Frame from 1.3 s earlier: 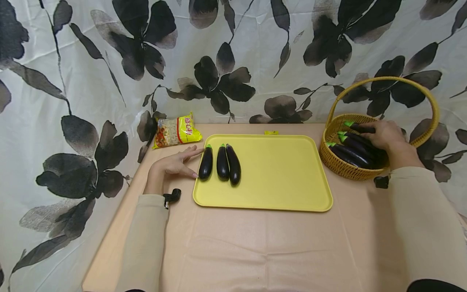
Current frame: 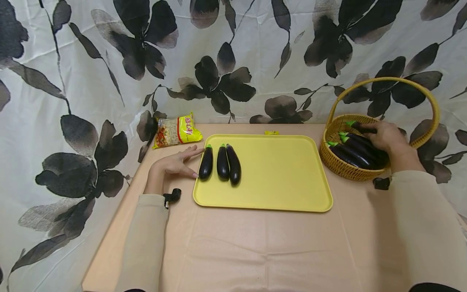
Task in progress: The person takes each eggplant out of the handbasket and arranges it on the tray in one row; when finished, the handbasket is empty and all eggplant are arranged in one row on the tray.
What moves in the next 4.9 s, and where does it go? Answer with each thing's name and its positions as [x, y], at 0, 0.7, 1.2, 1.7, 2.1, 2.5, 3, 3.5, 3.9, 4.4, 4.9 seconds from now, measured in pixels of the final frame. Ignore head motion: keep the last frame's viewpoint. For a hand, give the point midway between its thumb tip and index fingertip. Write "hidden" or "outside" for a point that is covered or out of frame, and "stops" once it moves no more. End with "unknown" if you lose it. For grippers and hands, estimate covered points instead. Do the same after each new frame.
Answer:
dark purple eggplant: [369, 130] [364, 130] [357, 129] [345, 135] [329, 139] [303, 143] [283, 147] [267, 152] [258, 159] [251, 163] [248, 164]
right hand: [365, 127] [363, 123] [357, 124] [345, 130] [326, 133] [300, 137] [279, 143] [261, 148] [251, 157] [245, 161] [241, 162]

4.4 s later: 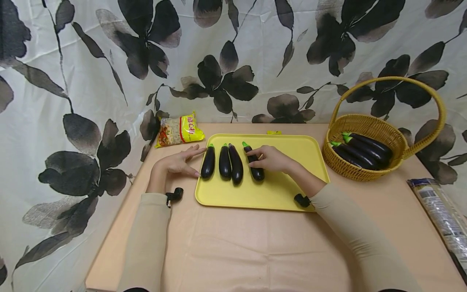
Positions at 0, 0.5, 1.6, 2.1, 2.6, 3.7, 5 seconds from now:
right hand: [246, 160] [243, 161] [266, 141] [296, 129] [318, 127] [355, 144] [355, 141]

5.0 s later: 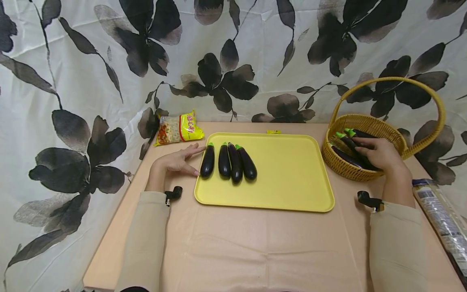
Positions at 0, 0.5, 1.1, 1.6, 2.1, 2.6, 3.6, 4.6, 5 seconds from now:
dark purple eggplant: [355, 148] [359, 144] [360, 137] [344, 140] [325, 144] [310, 150] [287, 158] [267, 162] [263, 165]
right hand: [355, 142] [363, 134] [362, 127] [343, 129] [323, 134] [306, 141] [282, 149] [259, 157] [255, 160]

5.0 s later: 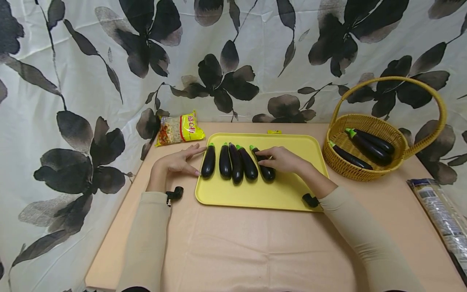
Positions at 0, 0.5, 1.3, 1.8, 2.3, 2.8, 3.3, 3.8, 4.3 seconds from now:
right hand: [256, 159] [253, 158] [281, 137] [305, 130] [315, 128] [335, 130] [343, 135] [346, 142] [344, 149]

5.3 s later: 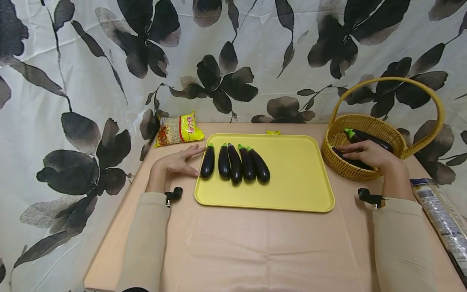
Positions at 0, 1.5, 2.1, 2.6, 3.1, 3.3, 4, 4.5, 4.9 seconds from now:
dark purple eggplant: [350, 158] [353, 145] [349, 138] [334, 135] [320, 136] [312, 140] [285, 151] [279, 160] [277, 162]
right hand: [341, 152] [350, 136] [346, 129] [331, 128] [315, 129] [307, 133] [278, 145] [270, 155] [268, 158]

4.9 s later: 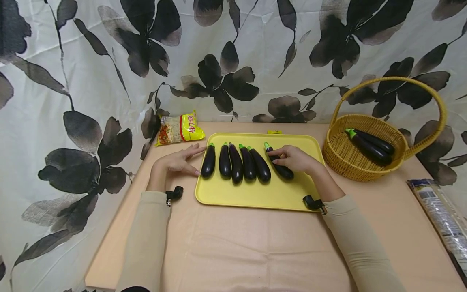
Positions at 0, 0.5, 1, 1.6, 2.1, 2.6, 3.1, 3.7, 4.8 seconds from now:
right hand: [269, 159] [268, 158] [267, 159] [275, 147] [298, 130] [322, 123] [341, 126] [353, 129] [360, 141]

